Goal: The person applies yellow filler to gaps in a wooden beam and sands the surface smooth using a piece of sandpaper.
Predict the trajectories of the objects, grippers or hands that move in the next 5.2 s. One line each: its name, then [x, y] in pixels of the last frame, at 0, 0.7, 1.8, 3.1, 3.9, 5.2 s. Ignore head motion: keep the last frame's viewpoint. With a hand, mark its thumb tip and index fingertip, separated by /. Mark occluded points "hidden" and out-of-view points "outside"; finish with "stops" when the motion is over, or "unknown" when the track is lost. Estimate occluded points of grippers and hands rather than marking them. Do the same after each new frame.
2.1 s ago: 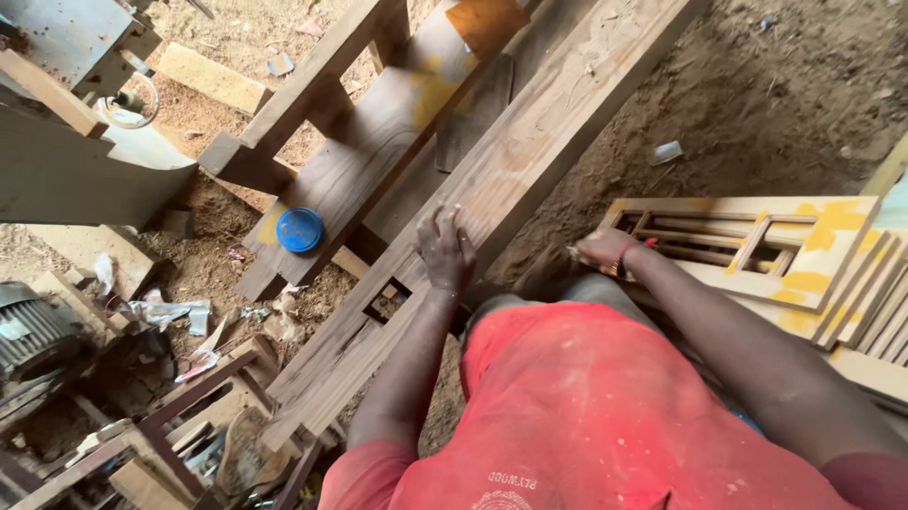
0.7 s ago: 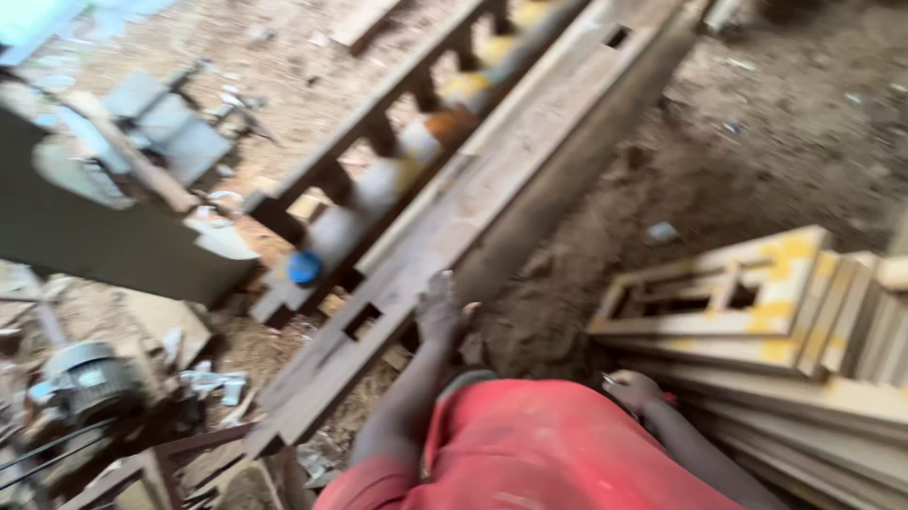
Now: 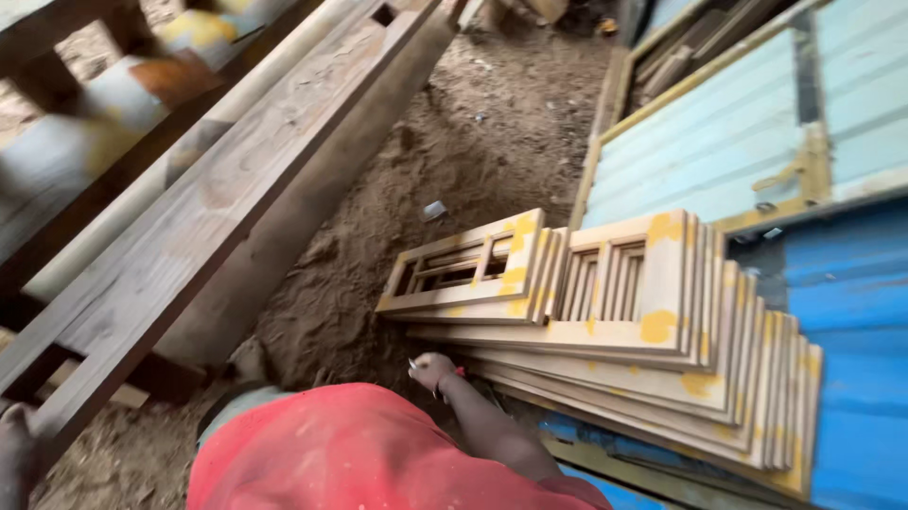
orange putty scraper: [414, 366] [334, 389] [312, 355] outside [129, 343] [95, 382]
left hand: [174, 371]/[117, 371] [155, 406]/[99, 370] [262, 368]/[256, 313] outside outside outside
right hand: [406, 376]/[412, 371] [323, 395]/[326, 388] [309, 339]/[308, 325] outside [125, 354]/[135, 333] [95, 386]/[91, 358]

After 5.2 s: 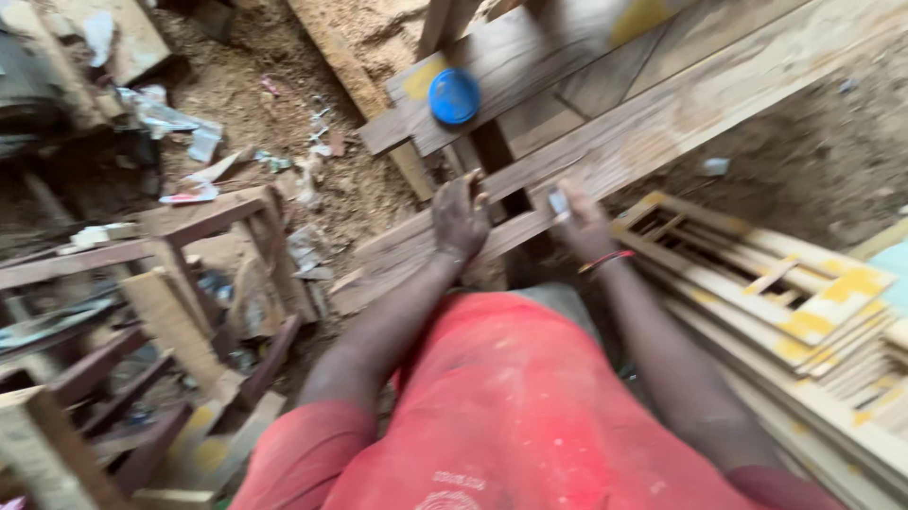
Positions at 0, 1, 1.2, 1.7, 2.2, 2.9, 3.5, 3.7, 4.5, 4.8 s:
orange putty scraper: [559, 204] [538, 216] [581, 230] [585, 241] [537, 242] [465, 261] [420, 273] [402, 263] [451, 262] [456, 246]
left hand: [486, 189]/[475, 169] [498, 208]/[488, 176] [503, 218]/[493, 179] [497, 275]/[506, 230] [381, 286]/[329, 278] [382, 261]/[366, 230] [367, 244]/[372, 214] [367, 245]/[372, 212] [367, 245]/[374, 214] [365, 238]/[372, 207]
right hand: [559, 208]/[563, 182] [534, 215]/[549, 221] [584, 207]/[558, 204] [597, 225]/[577, 207] [544, 228]/[517, 212] [475, 248]/[458, 234] [421, 287]/[425, 257] [400, 274]/[402, 239] [449, 266]/[448, 233] [456, 258]/[454, 224]

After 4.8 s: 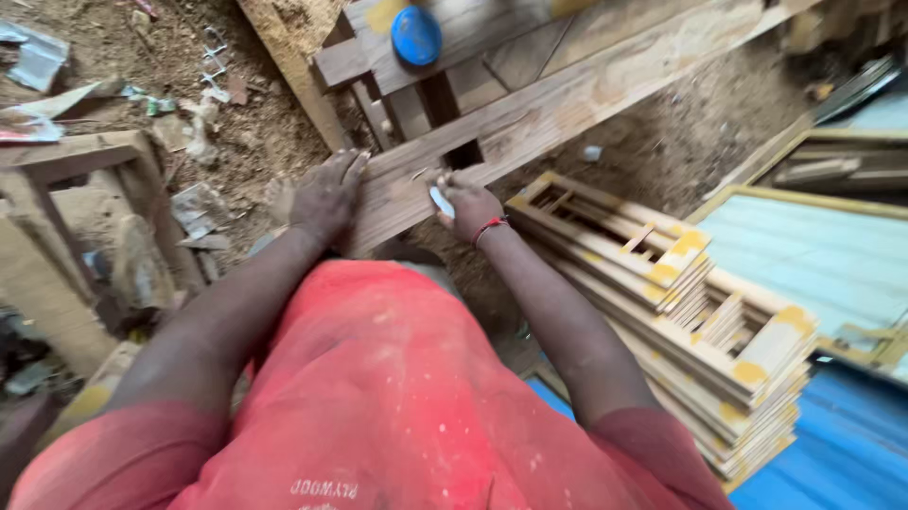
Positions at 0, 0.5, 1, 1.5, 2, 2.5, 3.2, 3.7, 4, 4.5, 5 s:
orange putty scraper: [441, 201] [457, 172] [447, 183] [432, 179] [435, 170] [442, 186] [434, 185] [462, 182] [500, 148] [497, 215] [472, 234]
left hand: [352, 185]/[363, 153] [339, 183]/[345, 159] [331, 209]/[310, 183] [372, 310]/[338, 314] [406, 288]/[373, 283] [418, 287]/[392, 283] [415, 299]/[400, 290] [418, 287]/[398, 279] [404, 293]/[390, 286] [405, 273]/[391, 270] [376, 327]/[359, 319]
right hand: [440, 213]/[440, 179] [466, 186]/[468, 173] [471, 182]/[433, 181] [449, 178]/[434, 180] [447, 167]/[442, 172] [459, 176]/[453, 186] [445, 184]/[436, 191] [475, 172]/[462, 180] [506, 152]/[485, 147] [506, 217]/[481, 213] [483, 245]/[464, 226]

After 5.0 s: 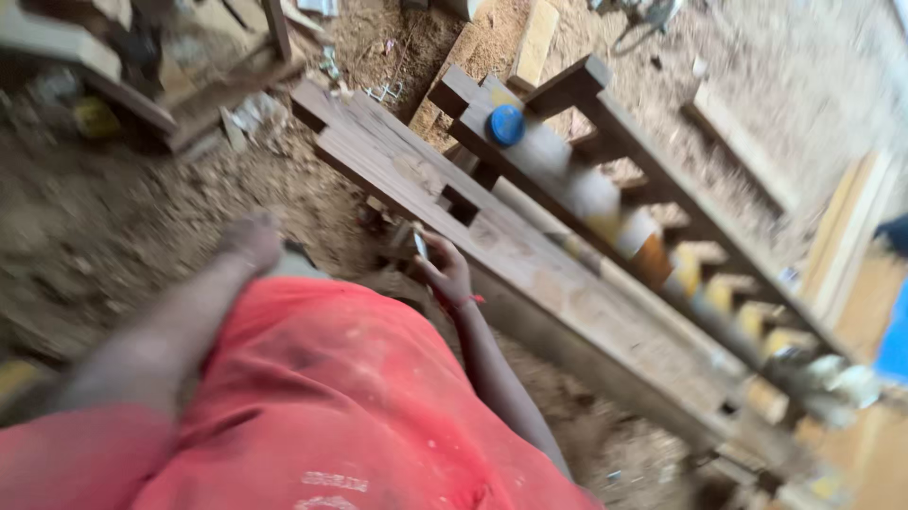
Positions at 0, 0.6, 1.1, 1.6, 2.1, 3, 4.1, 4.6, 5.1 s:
orange putty scraper: [420, 245] [446, 310] [461, 345] [431, 369] [546, 292] [557, 265] [422, 140] [425, 125] [411, 118]
left hand: [275, 229]/[273, 214] [312, 258]/[312, 240] [332, 273]/[328, 255] [411, 227]/[409, 212] [448, 196]/[458, 200] [455, 174]/[468, 183] [406, 45]/[414, 39] [380, 70]/[393, 73] [388, 51]/[398, 58]
right hand: [417, 261]/[421, 234] [468, 317]/[461, 295] [479, 341]/[477, 327] [442, 359]/[425, 368] [539, 288]/[561, 290] [554, 259]/[558, 266] [445, 142]/[439, 126] [418, 133]/[435, 114] [408, 118]/[416, 120]

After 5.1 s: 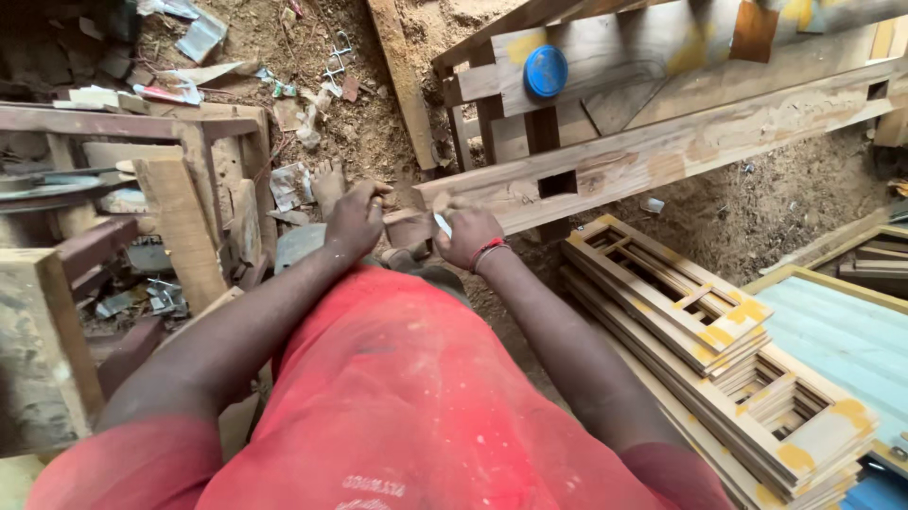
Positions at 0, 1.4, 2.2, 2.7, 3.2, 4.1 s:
orange putty scraper: [441, 224] [469, 182] [455, 228] [468, 231] [478, 211] [472, 227]
left hand: [378, 199]/[386, 189] [376, 191]/[384, 186] [382, 164]/[397, 158] [388, 170]/[397, 165] [391, 168]/[402, 163] [401, 170]/[400, 165]
right hand: [442, 230]/[444, 218] [459, 180]/[476, 194] [451, 234]/[460, 215] [465, 243]/[471, 214] [467, 212]/[485, 208] [480, 230]/[470, 212]

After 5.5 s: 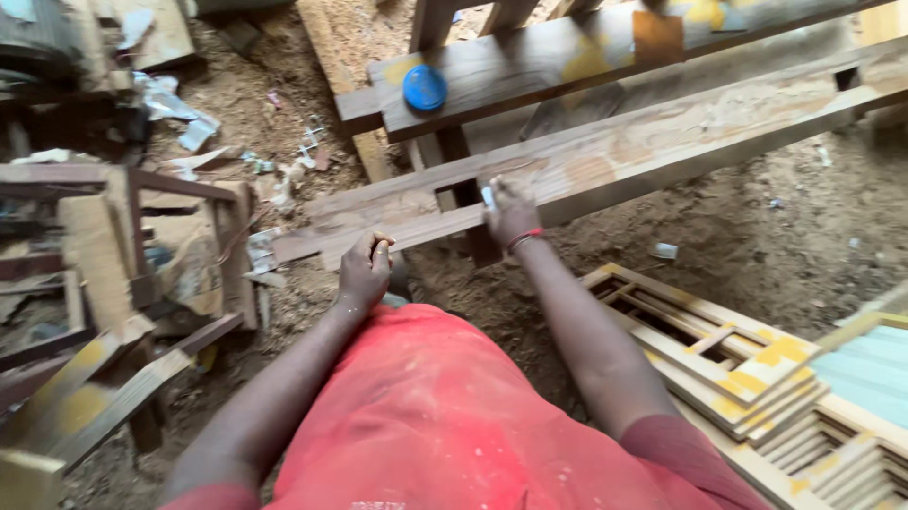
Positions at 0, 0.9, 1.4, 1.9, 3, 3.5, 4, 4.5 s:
orange putty scraper: [488, 197] [526, 202] [547, 179] [511, 196] [513, 213] [484, 234] [492, 283] [354, 385]
left hand: [383, 241]/[389, 241] [440, 203]/[446, 201] [435, 193]/[442, 190] [450, 169]/[457, 165] [435, 205]/[440, 203] [435, 246]/[438, 239] [397, 320]/[397, 316] [319, 413]/[318, 415]
right hand: [489, 210]/[495, 179] [530, 212]/[529, 194] [541, 174]/[556, 177] [512, 206]/[511, 183] [509, 207]/[514, 197] [469, 225]/[472, 231] [466, 282]/[466, 287] [338, 403]/[329, 391]

